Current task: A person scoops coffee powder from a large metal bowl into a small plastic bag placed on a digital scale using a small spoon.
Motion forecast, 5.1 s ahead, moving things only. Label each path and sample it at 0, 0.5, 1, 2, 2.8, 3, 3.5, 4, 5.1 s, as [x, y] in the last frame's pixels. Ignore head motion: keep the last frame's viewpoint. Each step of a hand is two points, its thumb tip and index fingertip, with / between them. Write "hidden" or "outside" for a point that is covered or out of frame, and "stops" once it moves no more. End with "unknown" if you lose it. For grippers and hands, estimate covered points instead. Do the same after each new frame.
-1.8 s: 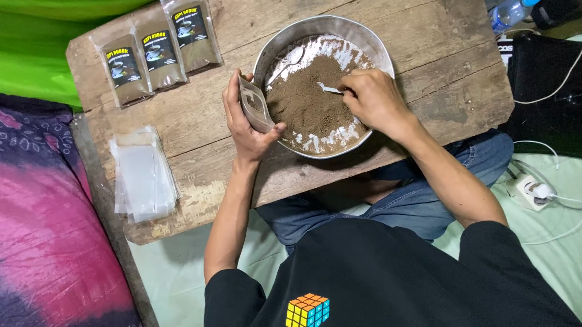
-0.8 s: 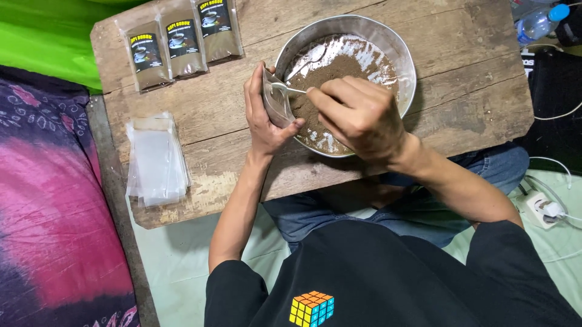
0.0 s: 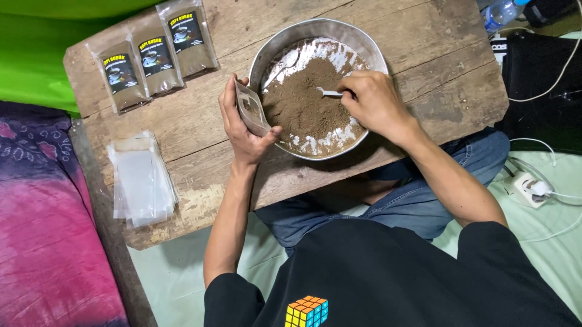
small white plastic spoon: [332, 93] [307, 93] [279, 85] [322, 94] [327, 83] [339, 93] [331, 91] [260, 103] [328, 84]
right hand: [348, 92]/[339, 92] [330, 95]/[319, 87] [313, 95]/[299, 90] [346, 95]/[334, 92] [352, 86]/[337, 80] [357, 95]/[351, 93] [353, 90]/[343, 90] [283, 112]/[274, 103] [346, 84]/[338, 83]

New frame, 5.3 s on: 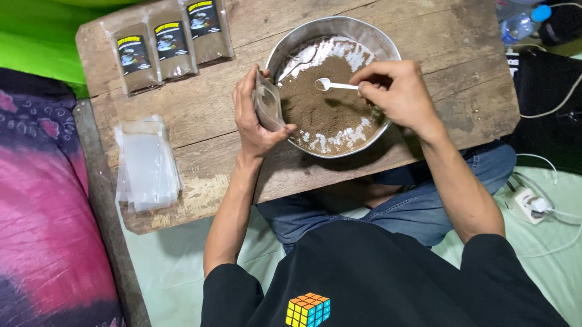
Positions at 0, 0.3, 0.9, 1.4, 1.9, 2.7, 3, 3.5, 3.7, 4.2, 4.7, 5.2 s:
small white plastic spoon: [340, 85] [293, 96] [340, 72] [330, 75] [294, 85] [333, 73] [336, 71] [289, 90] [285, 89] [334, 89] [342, 81] [277, 88]
right hand: [362, 87]/[352, 81] [317, 99]/[308, 96] [362, 73]/[350, 68] [352, 71]/[341, 70] [324, 80]/[308, 80] [352, 72]/[344, 69] [357, 68]/[346, 64] [318, 87]/[306, 87] [309, 89]/[306, 89] [354, 89]/[347, 87] [365, 78]/[355, 76] [292, 83]/[297, 90]

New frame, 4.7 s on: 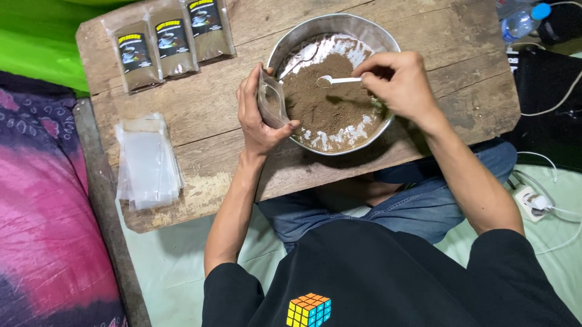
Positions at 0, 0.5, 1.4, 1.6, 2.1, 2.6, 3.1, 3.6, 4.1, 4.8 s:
small white plastic spoon: [343, 80] [279, 87] [368, 89] [371, 91] hidden hidden hidden hidden hidden hidden
clear unlabeled pouch of coffee powder: [272, 100] [271, 100] [248, 99] [244, 101] [313, 130] [384, 88] [380, 91] [348, 90] [336, 87] [342, 80]
left hand: [303, 121]/[261, 66] [302, 120]/[259, 64] [267, 113]/[236, 60] [253, 119]/[224, 56] [256, 124]/[321, 51] [394, 116]/[384, 85] [383, 109]/[375, 88] [354, 98]/[349, 93] [339, 95]/[337, 92] [345, 86]/[343, 83]
right hand: [366, 78]/[356, 75] [295, 82]/[299, 89] [377, 83]/[376, 76] [379, 81]/[375, 81] [334, 148]/[318, 117] [398, 116]/[400, 98] [381, 109]/[384, 104] [356, 98]/[360, 106] [349, 92]/[351, 102] [355, 78]/[353, 92]

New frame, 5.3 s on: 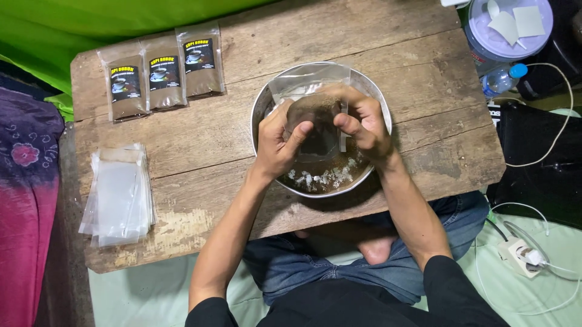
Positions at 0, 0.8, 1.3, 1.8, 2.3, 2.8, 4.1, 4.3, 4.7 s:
left hand: [312, 122]/[312, 122] [314, 122]/[304, 128] [315, 124]/[310, 120] [313, 126]/[308, 122] [302, 122]/[309, 128] [322, 132]/[317, 114] [316, 130]/[311, 112] [311, 127]/[306, 110] [312, 127]/[305, 110]
right hand: [331, 118]/[319, 99] [324, 117]/[328, 120] [314, 128]/[322, 125] [315, 127]/[320, 133] [325, 123]/[331, 137] [321, 127]/[317, 127] [330, 119]/[323, 119] [335, 119]/[326, 119] [329, 120]/[321, 122]

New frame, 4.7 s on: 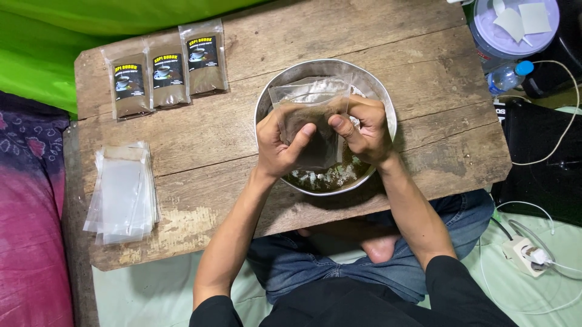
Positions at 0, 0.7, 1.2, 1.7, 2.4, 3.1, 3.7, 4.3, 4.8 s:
small white plastic spoon: hidden hidden hidden hidden [358, 132] [356, 122] [351, 116] [266, 129] [336, 113]
clear unlabeled pouch of coffee powder: [312, 124] [306, 120] [283, 170] [221, 146] [241, 133] [249, 133] [253, 133] stops
left hand: [315, 124]/[309, 108] [311, 124]/[303, 109] [254, 190]/[302, 93] [217, 164]/[202, 67] [275, 156]/[230, 90] [281, 157]/[241, 91] [284, 156]/[242, 95] [291, 158]/[250, 97] [290, 159]/[251, 97]
right hand: [333, 117]/[325, 119] [331, 114]/[322, 123] [304, 154]/[303, 164] [338, 117]/[337, 113] [374, 140]/[371, 131] [372, 121]/[364, 118] [374, 110]/[363, 106] [293, 125]/[281, 127] [357, 113]/[348, 110]

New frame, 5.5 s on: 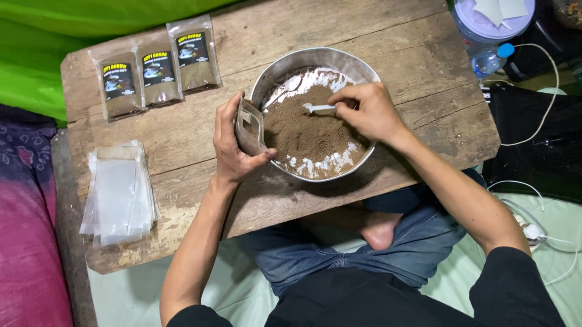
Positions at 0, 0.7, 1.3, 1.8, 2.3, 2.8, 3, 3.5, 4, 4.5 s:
small white plastic spoon: [322, 107] [297, 113] [280, 125] [335, 107] [335, 104] [328, 85] [330, 90] [323, 108] [333, 96] [305, 99]
clear unlabeled pouch of coffee powder: [250, 128] [251, 130] [250, 136] [245, 140] [241, 132] [244, 123] [245, 124] [246, 121] [251, 123] [256, 125]
left hand: [283, 150]/[243, 92] [285, 151]/[245, 93] [284, 157]/[242, 96] [274, 160]/[238, 104] [272, 155]/[233, 94] [277, 150]/[236, 85] [278, 150]/[238, 86] [278, 145]/[238, 84] [285, 146]/[243, 87] [285, 150]/[250, 91]
right hand: [339, 110]/[331, 106] [322, 106]/[310, 100] [316, 138]/[304, 130] [362, 110]/[354, 104] [356, 100]/[344, 98] [347, 81]/[338, 79] [347, 86]/[337, 81] [342, 106]/[335, 103] [354, 92]/[344, 87] [331, 95]/[321, 91]

